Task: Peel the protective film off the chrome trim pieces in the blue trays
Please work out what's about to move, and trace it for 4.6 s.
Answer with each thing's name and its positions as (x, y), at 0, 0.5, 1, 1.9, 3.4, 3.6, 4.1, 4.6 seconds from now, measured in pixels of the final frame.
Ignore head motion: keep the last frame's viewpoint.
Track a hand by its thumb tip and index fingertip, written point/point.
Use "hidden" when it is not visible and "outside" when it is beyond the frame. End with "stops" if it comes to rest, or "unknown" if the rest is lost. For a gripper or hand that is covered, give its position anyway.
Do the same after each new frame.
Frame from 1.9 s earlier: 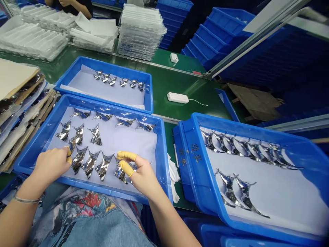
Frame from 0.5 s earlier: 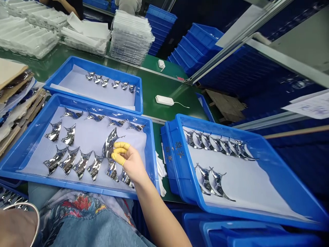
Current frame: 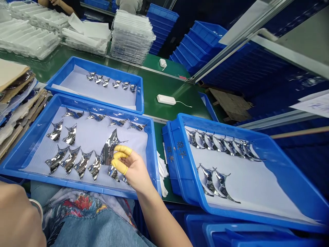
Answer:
chrome trim piece: (109, 148) (122, 162) (131, 176) (132, 191) (126, 173) (126, 173) (131, 169) (123, 171)
right hand: (111, 162)/(113, 150) (118, 180)/(120, 171) (120, 205)/(125, 203) (117, 197)/(122, 202) (132, 180)/(127, 181) (132, 175)/(125, 177) (135, 166)/(129, 167) (112, 168)/(108, 167)

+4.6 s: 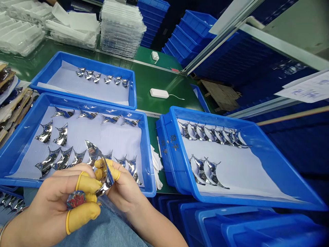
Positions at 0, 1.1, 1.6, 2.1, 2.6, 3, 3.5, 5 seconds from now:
chrome trim piece: (103, 173) (103, 174) (101, 174) (99, 169) (107, 175) (97, 175) (34, 135) hidden
chrome trim piece: (61, 135) (61, 135) (61, 135) (61, 135) (61, 135) (61, 135) (61, 135) (74, 133)
left hand: (97, 206)/(101, 201) (92, 180)/(100, 181) (93, 173)/(99, 173) (91, 191)/(91, 188) (94, 200)/(98, 208) (90, 186)/(87, 186) (42, 149)/(35, 147) (77, 120)/(75, 118)
right hand: (100, 168)/(97, 167) (112, 175)/(111, 174) (112, 176)/(103, 172) (107, 176)/(105, 179) (105, 178)/(101, 178) (105, 178)/(102, 178) (111, 160)/(108, 158) unknown

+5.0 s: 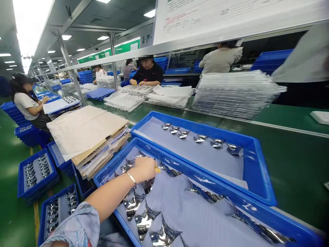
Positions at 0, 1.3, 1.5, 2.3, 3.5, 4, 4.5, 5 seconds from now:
chrome trim piece: (148, 183) (188, 243) outside outside outside outside outside outside
left hand: (157, 173)/(154, 169) (192, 217)/(185, 222) (200, 230)/(197, 242) outside outside outside outside outside

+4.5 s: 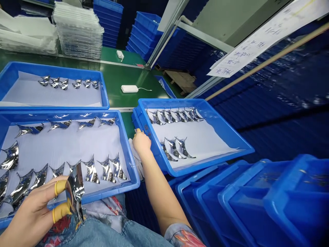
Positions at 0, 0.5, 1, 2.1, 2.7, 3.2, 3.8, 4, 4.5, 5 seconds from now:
chrome trim piece: (76, 192) (78, 192) (84, 192) (79, 204) (78, 206) (79, 207) (80, 207) (81, 207) (74, 182) (84, 174)
thin white pen: (131, 136) (129, 135) (128, 134) (92, 196) (91, 196) (90, 206) (99, 194) (94, 197) (127, 140) hidden
left hand: (70, 205)/(78, 187) (73, 205)/(80, 185) (78, 204)/(83, 194) (80, 214)/(90, 193) (80, 214)/(93, 193) unknown
right hand: (133, 134)/(136, 131) (129, 138)/(133, 134) (128, 136)/(131, 134) (104, 194)/(88, 186) (103, 197)/(87, 190) (97, 211)/(83, 210) (108, 192)/(99, 186) (103, 195)/(90, 191) (129, 145)/(124, 137) (127, 149)/(124, 141)

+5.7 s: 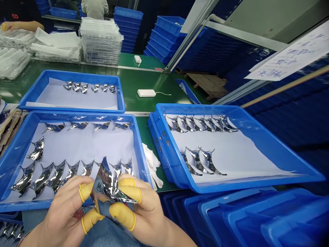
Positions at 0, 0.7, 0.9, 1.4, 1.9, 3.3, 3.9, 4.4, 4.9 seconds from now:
chrome trim piece: (108, 188) (114, 170) (112, 169) (102, 172) (97, 175) (99, 175) (95, 179) (96, 172) (93, 173)
left hand: (98, 212)/(101, 192) (101, 202)/(107, 190) (97, 200)/(103, 199) (96, 213)/(102, 205) (85, 210)/(98, 204) (88, 189)/(91, 184) (83, 185)/(92, 183) (93, 207)/(97, 208) (91, 205)/(88, 206)
right hand: (111, 209)/(106, 211) (122, 188)/(120, 185) (124, 183)/(119, 181) (115, 171)/(112, 175) (108, 172)/(106, 177) (99, 225)/(105, 189) (104, 241)/(97, 179) (105, 182)/(98, 181) (103, 182)/(101, 186)

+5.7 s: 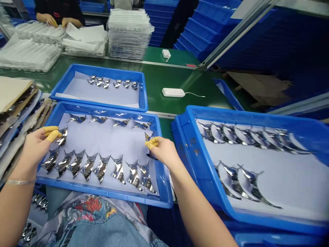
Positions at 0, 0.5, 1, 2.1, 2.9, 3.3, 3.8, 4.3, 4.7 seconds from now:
chrome trim piece: (150, 144) (143, 139) (148, 143) stops
chrome trim piece: (62, 137) (62, 139) (62, 136) (119, 184) (127, 188) (129, 186) (132, 184) (134, 182) (124, 180)
left hand: (59, 130)/(59, 129) (70, 128)/(66, 126) (72, 122)/(72, 123) (114, 159)/(120, 160) (112, 173)/(122, 175) (113, 179)/(126, 185) (111, 188)/(111, 213) (120, 224)/(119, 216) (120, 234)/(128, 211)
right hand: (146, 144)/(147, 145) (144, 146)/(147, 146) (148, 161)/(147, 157) (118, 216)/(120, 214) (127, 206)/(129, 207) (138, 197)/(136, 197) (144, 189)/(136, 189) (148, 179)/(139, 182) (122, 172)/(116, 173)

